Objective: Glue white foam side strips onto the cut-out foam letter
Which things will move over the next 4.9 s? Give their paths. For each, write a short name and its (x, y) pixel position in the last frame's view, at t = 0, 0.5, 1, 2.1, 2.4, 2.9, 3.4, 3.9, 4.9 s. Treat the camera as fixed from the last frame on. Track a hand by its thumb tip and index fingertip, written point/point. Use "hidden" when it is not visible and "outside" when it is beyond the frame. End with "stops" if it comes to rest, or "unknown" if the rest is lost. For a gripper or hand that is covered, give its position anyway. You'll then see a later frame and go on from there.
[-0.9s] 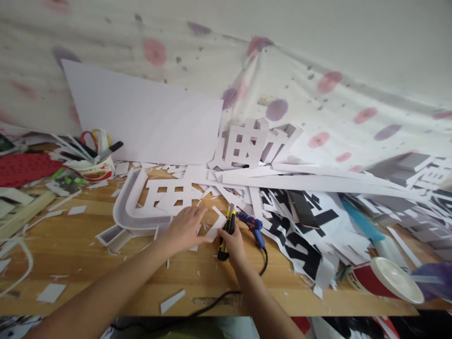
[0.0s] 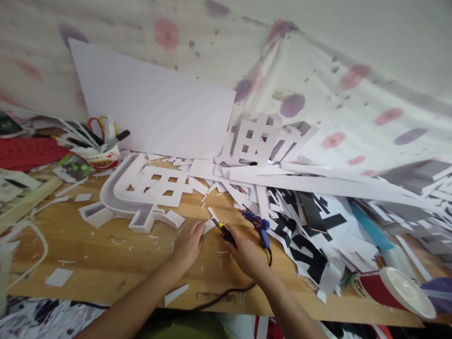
left hand: (202, 234)/(208, 230) (202, 234)/(208, 228) (203, 233)/(208, 227) (204, 229)/(207, 231) (205, 230)/(207, 232) (205, 228)/(206, 228) (204, 229)/(205, 229) (204, 228)/(205, 228) (203, 223)/(202, 222)
right hand: (229, 243)/(226, 225) (223, 242)/(220, 224) (224, 241)/(219, 224) (231, 247)/(222, 227) (236, 253)/(223, 232) (220, 240)/(218, 221) (221, 239)/(218, 222) (224, 239)/(217, 220) (228, 241)/(223, 223)

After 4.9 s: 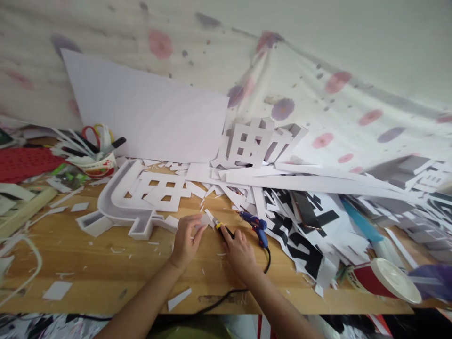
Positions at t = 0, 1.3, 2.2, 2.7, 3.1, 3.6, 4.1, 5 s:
cut-out white foam letter with side walls: (143, 194) (143, 194) (143, 194) (143, 194) (143, 194) (146, 194) (141, 218) (176, 202)
short white foam strip: (204, 221) (200, 227) (197, 231) (195, 236) (199, 226) (200, 223) (199, 223) (165, 232)
left hand: (202, 226)/(201, 225) (196, 232)/(190, 226) (195, 235)/(189, 230) (200, 238)/(196, 228) (141, 205)/(140, 196) (143, 199)/(142, 205) (131, 191)/(130, 191) (162, 196)/(162, 199)
right hand: (228, 242)/(222, 225) (220, 237)/(217, 235) (222, 233)/(222, 227) (205, 233)/(202, 230) (206, 226)/(205, 223) (206, 224)/(206, 222) (205, 220)/(206, 218) (174, 234)/(165, 231)

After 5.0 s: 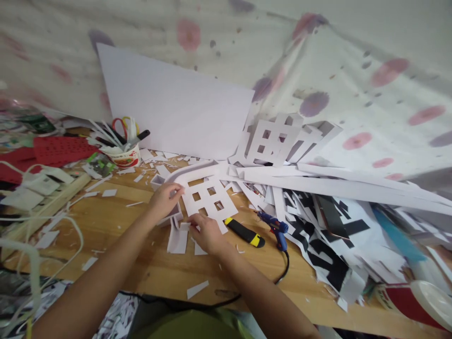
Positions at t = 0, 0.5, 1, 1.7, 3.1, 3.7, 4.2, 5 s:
short white foam strip: (185, 225) (183, 223) (183, 223) (197, 225) hidden (216, 314) (226, 298) (241, 274)
left hand: (183, 190)/(183, 192) (179, 218)/(180, 219) (180, 219)/(180, 220) (198, 216)/(197, 215) (217, 220)/(217, 230) (214, 238)/(213, 243) (205, 238)/(203, 240) (221, 231)/(218, 233)
right hand: (194, 228)/(185, 224) (190, 227)/(184, 223) (191, 227)/(186, 220) (201, 224)/(204, 227) (213, 315)/(209, 281) (217, 305)/(213, 296) (216, 328)/(206, 319) (250, 285)/(242, 289)

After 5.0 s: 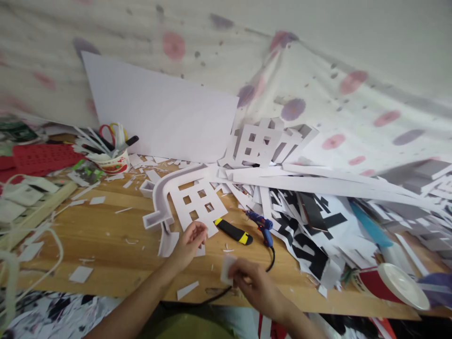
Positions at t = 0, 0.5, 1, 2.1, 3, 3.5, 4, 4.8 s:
yellow and black utility knife: (233, 231) (227, 225) (232, 233) (217, 217) (213, 221) (215, 215) (227, 195) (220, 208)
short white foam strip: (228, 269) (204, 218) (200, 211) (201, 201) (201, 204) (201, 203) (202, 212) (200, 202)
left hand: (209, 230)/(207, 233) (206, 205)/(208, 220) (199, 197)/(202, 209) (202, 190)/(204, 199) (201, 194)/(201, 206) (202, 192)/(202, 204) (202, 195)/(202, 208) (201, 193)/(198, 193)
right hand: (237, 279)/(229, 283) (226, 228)/(225, 217) (236, 238)/(232, 232) (215, 219)/(211, 212) (213, 223)/(211, 220) (214, 216)/(212, 213) (222, 201)/(221, 197) (212, 211)/(209, 208)

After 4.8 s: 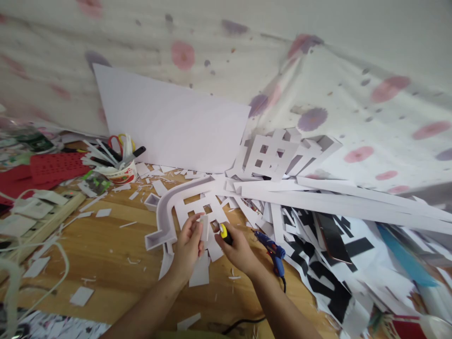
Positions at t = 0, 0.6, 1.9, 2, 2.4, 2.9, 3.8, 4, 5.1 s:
yellow and black utility knife: (226, 234) (227, 229) (224, 247) (224, 247) (225, 247) (225, 247) (228, 232) (227, 229) (245, 256)
short white foam strip: (204, 229) (210, 237) (208, 232) (208, 232) (208, 232) (209, 234) (208, 234) (206, 233) (191, 225)
left hand: (206, 220)/(202, 216) (215, 228)/(212, 237) (211, 221)/(214, 228) (210, 221)/(213, 228) (211, 222)/(211, 231) (212, 225)/(211, 232) (210, 225)/(208, 237) (209, 224)/(205, 237) (190, 227)/(189, 223)
right hand: (217, 237)/(214, 232) (227, 234)/(218, 225) (223, 249)/(221, 246) (223, 249)/(221, 246) (224, 248)/(223, 246) (225, 248)/(223, 245) (225, 233)/(223, 231) (224, 232)/(223, 230) (223, 244)/(224, 235)

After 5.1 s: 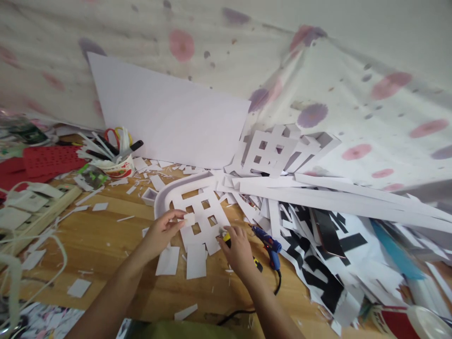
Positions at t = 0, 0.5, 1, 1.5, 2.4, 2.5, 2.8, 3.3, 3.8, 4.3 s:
short white foam strip: (189, 219) (169, 236) (171, 241) (172, 243) (172, 245) (172, 245) (173, 246) (173, 246) (173, 244) (191, 230)
left hand: (188, 221)/(186, 217) (166, 228)/(168, 221) (171, 235)/(172, 227) (167, 237)/(173, 229) (170, 235)/(171, 224) (169, 235)/(170, 224) (171, 239)/(171, 225) (171, 239)/(170, 227) (170, 239)/(170, 229) (189, 229)/(188, 228)
right hand: (221, 238)/(221, 230) (181, 245)/(174, 239) (177, 246)/(174, 240) (177, 249)/(171, 242) (177, 248)/(172, 242) (177, 248)/(172, 242) (177, 249)/(173, 245) (183, 251)/(171, 245) (178, 248)/(173, 246) (214, 246)/(213, 244)

